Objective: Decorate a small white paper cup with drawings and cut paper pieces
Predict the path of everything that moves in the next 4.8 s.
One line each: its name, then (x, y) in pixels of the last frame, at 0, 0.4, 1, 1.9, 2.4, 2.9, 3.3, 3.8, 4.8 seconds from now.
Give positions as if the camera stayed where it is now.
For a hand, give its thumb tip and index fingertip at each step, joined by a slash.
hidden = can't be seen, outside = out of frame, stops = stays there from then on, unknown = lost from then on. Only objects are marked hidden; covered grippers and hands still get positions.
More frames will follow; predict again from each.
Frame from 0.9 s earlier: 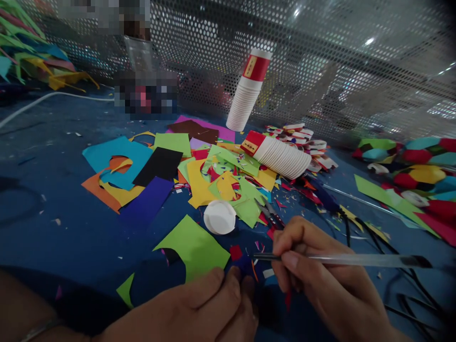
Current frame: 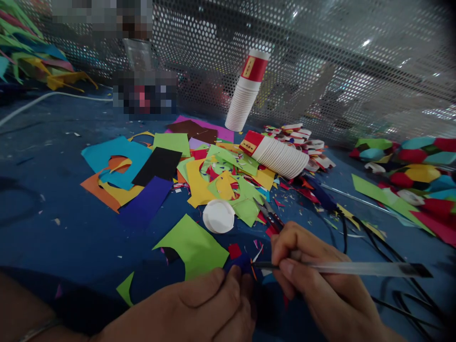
left hand: (239, 335)/(255, 307) (241, 325)/(256, 307) (243, 323)/(257, 307) (242, 324)/(257, 304) (241, 325)/(257, 305) (241, 331)/(258, 306) (241, 327)/(259, 305) stops
right hand: (282, 252)/(278, 271) (281, 251)/(275, 270) (279, 251)/(273, 271) (277, 256)/(273, 273) (276, 257)/(275, 278) (274, 259)/(271, 277) (278, 252)/(275, 271) (280, 252)/(276, 274) (281, 255)/(276, 273)

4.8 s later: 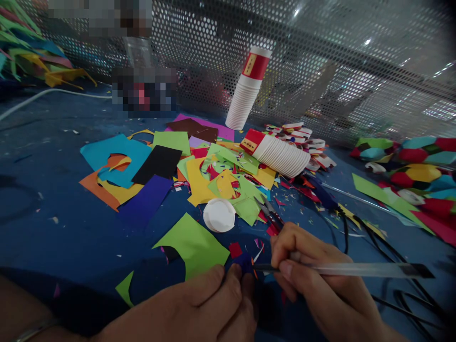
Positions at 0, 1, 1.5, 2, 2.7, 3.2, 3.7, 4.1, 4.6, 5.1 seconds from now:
clear pen with black ends: (343, 269) (344, 270) (345, 272) (343, 275) (347, 272) (346, 274) (355, 278) (356, 281) (338, 287) (294, 261)
left hand: (240, 326)/(260, 305) (241, 324)/(258, 305) (240, 319)/(256, 302) (241, 321)/(258, 301) (243, 329)/(255, 309) (241, 328)/(256, 306) (239, 325)/(255, 305) (243, 329)/(256, 308) (243, 336)/(255, 317) (244, 340)/(256, 305)
right hand: (283, 254)/(277, 272) (282, 252)/(279, 272) (283, 252)/(279, 274) (277, 254)/(272, 272) (279, 249)/(275, 268) (279, 252)/(275, 270) (286, 253)/(282, 273) (285, 250)/(279, 265) (274, 250)/(262, 244) (275, 236)/(256, 228)

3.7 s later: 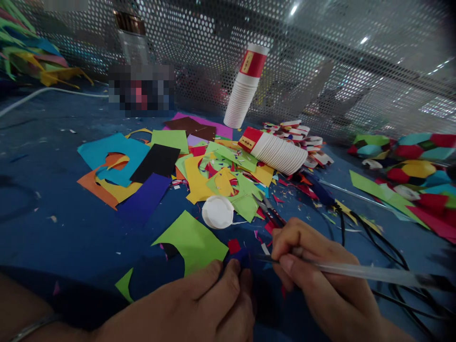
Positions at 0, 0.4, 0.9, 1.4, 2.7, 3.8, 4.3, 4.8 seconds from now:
clear pen with black ends: (349, 270) (350, 273) (336, 281) (295, 259) (276, 260) (286, 282) stops
small dark blue paper piece: (242, 257) (243, 257) (243, 260) (245, 260) hidden (280, 238) (292, 230) (292, 234)
left hand: (237, 318)/(253, 299) (241, 322)/(254, 302) (241, 329)/(254, 310) (242, 332)/(254, 299) (200, 258)/(213, 229) (216, 232)/(220, 207) (218, 232)/(230, 220) (267, 302)/(267, 276)
right hand: (283, 248)/(279, 267) (282, 245)/(277, 259) (271, 246)/(259, 239) (273, 232)/(253, 224) (257, 255)/(252, 249) (266, 237)/(262, 239) (273, 227)/(270, 230) (276, 229)/(267, 229)

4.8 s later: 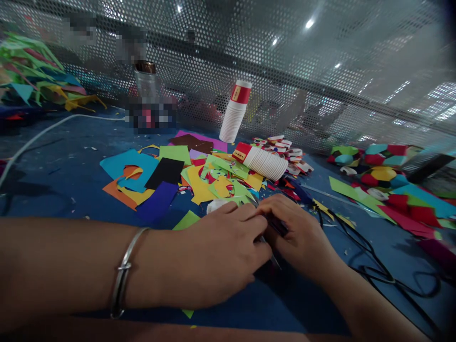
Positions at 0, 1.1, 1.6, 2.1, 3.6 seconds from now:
small dark blue paper piece: (274, 222) (276, 214) (275, 212) (265, 209) (269, 196)
left hand: (258, 272)/(258, 255) (253, 268)/(257, 257) (256, 249)/(259, 251) (258, 218)/(259, 218) (265, 196)/(267, 193)
right hand: (263, 220)/(256, 220) (266, 213)/(264, 215) (267, 210)/(267, 212) (269, 210)/(268, 216) (261, 225)/(258, 230)

